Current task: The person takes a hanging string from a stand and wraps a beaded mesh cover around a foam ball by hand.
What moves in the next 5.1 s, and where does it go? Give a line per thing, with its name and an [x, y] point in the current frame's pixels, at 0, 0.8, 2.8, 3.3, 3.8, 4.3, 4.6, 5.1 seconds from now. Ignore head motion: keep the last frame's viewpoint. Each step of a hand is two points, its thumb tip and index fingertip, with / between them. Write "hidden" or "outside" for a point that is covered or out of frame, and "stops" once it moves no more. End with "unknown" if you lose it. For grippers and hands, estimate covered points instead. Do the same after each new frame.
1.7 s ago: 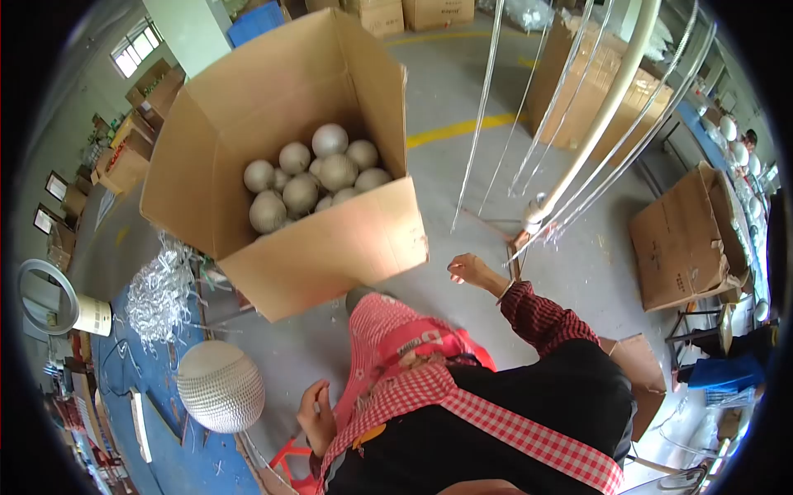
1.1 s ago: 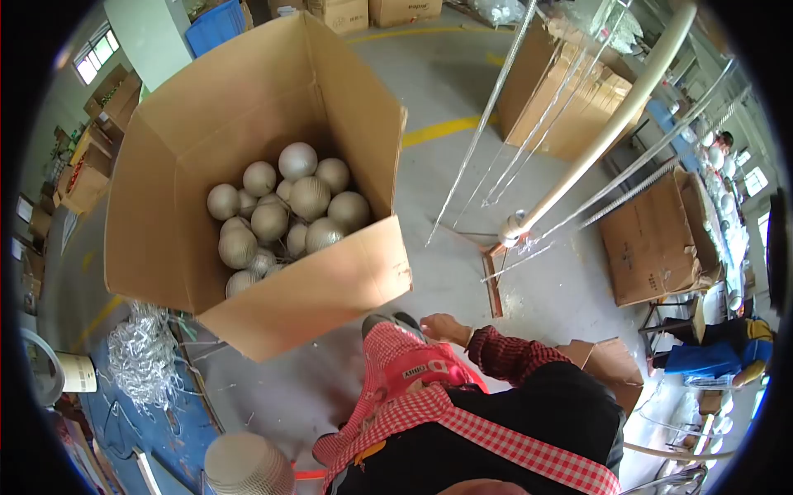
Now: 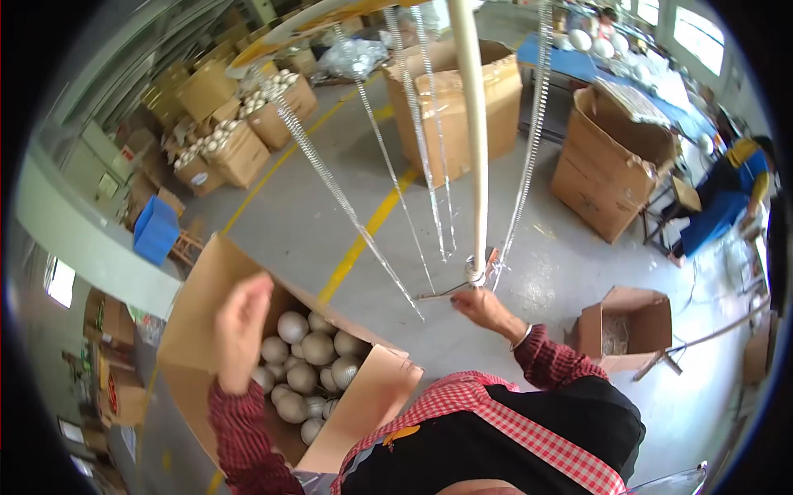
silver beaded string: hidden hidden hidden hidden hidden [366, 356] [437, 350] [465, 426]
left hand: [260, 295]/[266, 279] [217, 89]/[221, 79] unknown
right hand: [456, 304]/[454, 299] outside unknown

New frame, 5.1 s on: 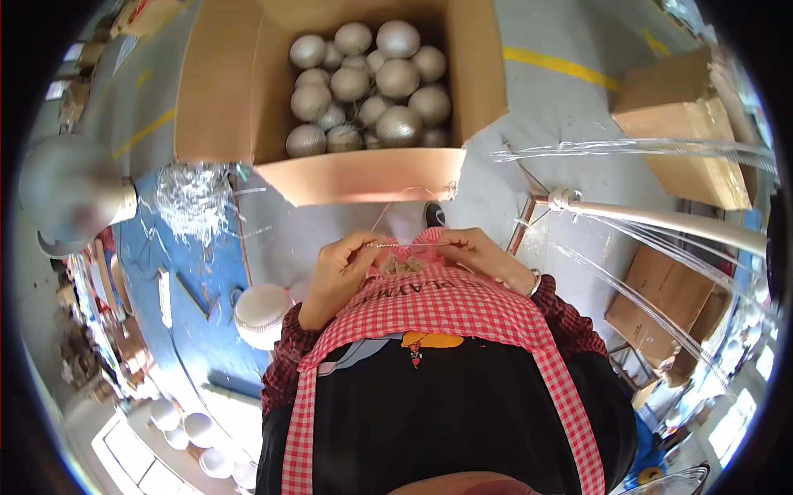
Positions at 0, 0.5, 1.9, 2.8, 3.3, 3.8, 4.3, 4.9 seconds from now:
silver beaded string: [406, 245] [442, 278] [498, 230] [423, 222] [435, 186] [415, 202] [426, 200] [443, 136]
left hand: [371, 247]/[382, 241] [366, 330]/[362, 332] [384, 401]/[379, 407] [358, 274]/[366, 272] [424, 187]/[419, 187] [415, 183]/[409, 185] [418, 172]/[412, 170] [418, 168]/[413, 166]
right hand: [440, 248]/[438, 251] [518, 260]/[520, 259] [517, 244]/[509, 228] [540, 199]/[534, 200] [486, 120]/[480, 106] [592, 174]/[558, 137] [583, 239]/[579, 212] [488, 85]/[490, 98]

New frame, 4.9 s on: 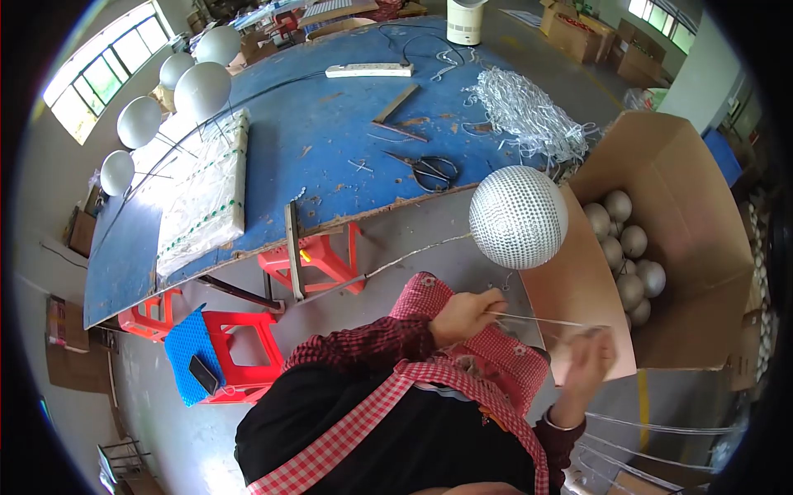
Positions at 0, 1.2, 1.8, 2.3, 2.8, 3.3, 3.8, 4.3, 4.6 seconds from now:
silver beaded string: [539, 319] [512, 320] [488, 321] [510, 312] [536, 324] [464, 342] [478, 312] [449, 336] [466, 312]
left hand: [498, 311]/[497, 306] [503, 304]/[500, 302] [484, 304]/[479, 304] [505, 307]/[500, 301] [474, 326]/[471, 329] [468, 340]/[461, 349] [410, 305]/[411, 311] [441, 331]/[443, 331] [445, 311]/[448, 312]
right hand: [600, 333]/[589, 341] [527, 332]/[522, 331] [536, 332]/[546, 317] [503, 327]/[505, 319] [603, 324]/[597, 327] [466, 343]/[464, 322] [548, 319]/[535, 325] [461, 330]/[469, 302] [479, 321]/[476, 317]

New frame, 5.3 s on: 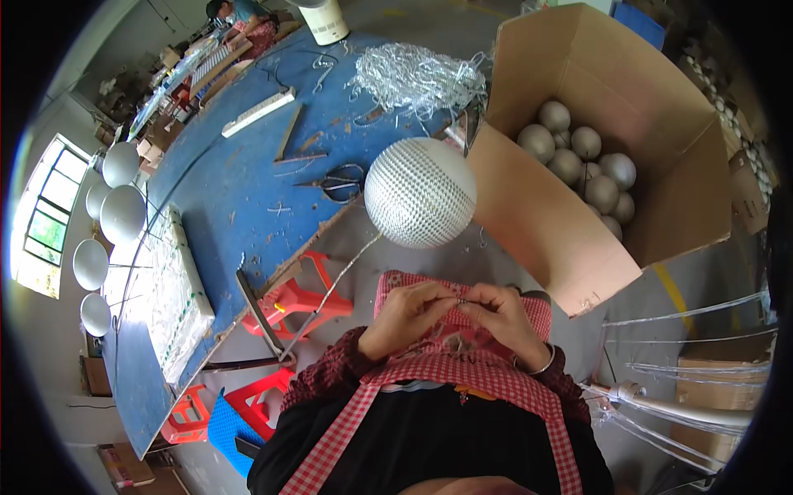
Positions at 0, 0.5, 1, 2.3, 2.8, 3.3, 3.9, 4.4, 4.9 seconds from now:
foam ball with silver bead covering: [420, 193] [420, 193] [420, 193] [433, 212] stops
silver beaded string: [461, 301] [458, 300] [460, 308] [472, 247] [473, 247] [479, 248] [476, 250] [472, 251] [478, 252]
left hand: [451, 302]/[451, 298] [451, 305]/[448, 300] [452, 305]/[451, 298] [427, 190]/[433, 171] [433, 194]/[437, 171] [436, 198]/[440, 173] [439, 190]/[441, 170] [441, 190]/[442, 177] [446, 195]/[447, 178]
right hand: [462, 308]/[463, 309] [462, 307]/[463, 309] [458, 314]/[457, 317] [461, 178]/[461, 191] [460, 177]/[461, 189] [460, 179]/[462, 190] [463, 181]/[465, 191] [463, 189]/[467, 198] [466, 190]/[468, 202]

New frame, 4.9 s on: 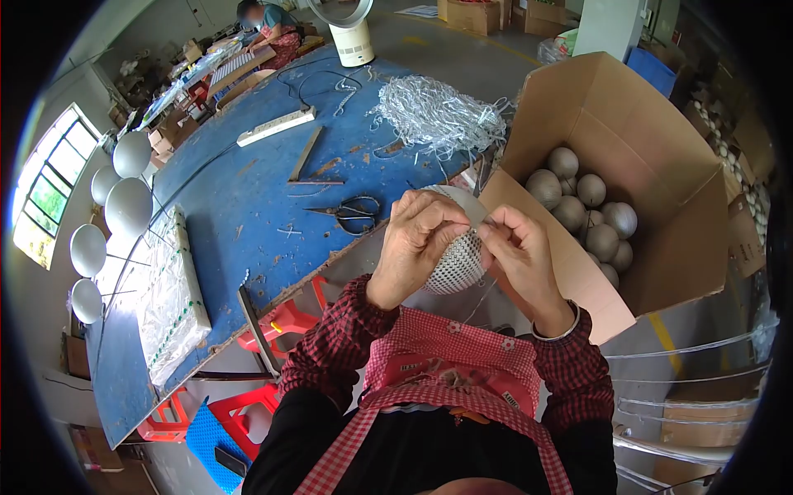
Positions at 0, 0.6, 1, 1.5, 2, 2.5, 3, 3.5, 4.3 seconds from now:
left hand: [461, 231]/[464, 215] [465, 237]/[468, 220] [463, 240]/[469, 228] [463, 241]/[469, 228] [461, 242]/[470, 233] [463, 236]/[468, 219] [455, 223]/[459, 208] [454, 202]/[460, 189] [459, 219]/[463, 207]

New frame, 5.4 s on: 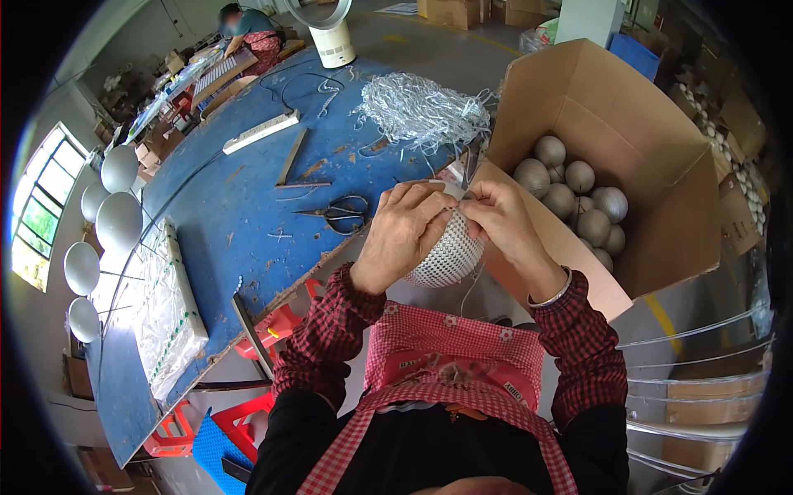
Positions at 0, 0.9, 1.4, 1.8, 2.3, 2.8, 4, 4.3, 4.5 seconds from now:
foam ball with silver bead covering: [439, 239] [435, 235] [436, 232] [440, 227] [439, 225] hidden [417, 233] stops
silver beaded string: [475, 282] [490, 281] [490, 281] [492, 280] [492, 280] [505, 284] [490, 238] [478, 250] [467, 252]
left hand: [445, 215]/[450, 203] [440, 218]/[446, 204] [444, 221]/[446, 202] [460, 234]/[458, 198] [457, 230]/[455, 197] unknown
right hand: [460, 202]/[461, 207] [469, 210]/[470, 218] [468, 216]/[469, 226] [471, 216]/[473, 221] [475, 217]/[474, 211] [485, 220]/[476, 204] [493, 248]/[487, 261] [493, 257]/[485, 267] [479, 258]/[475, 270]

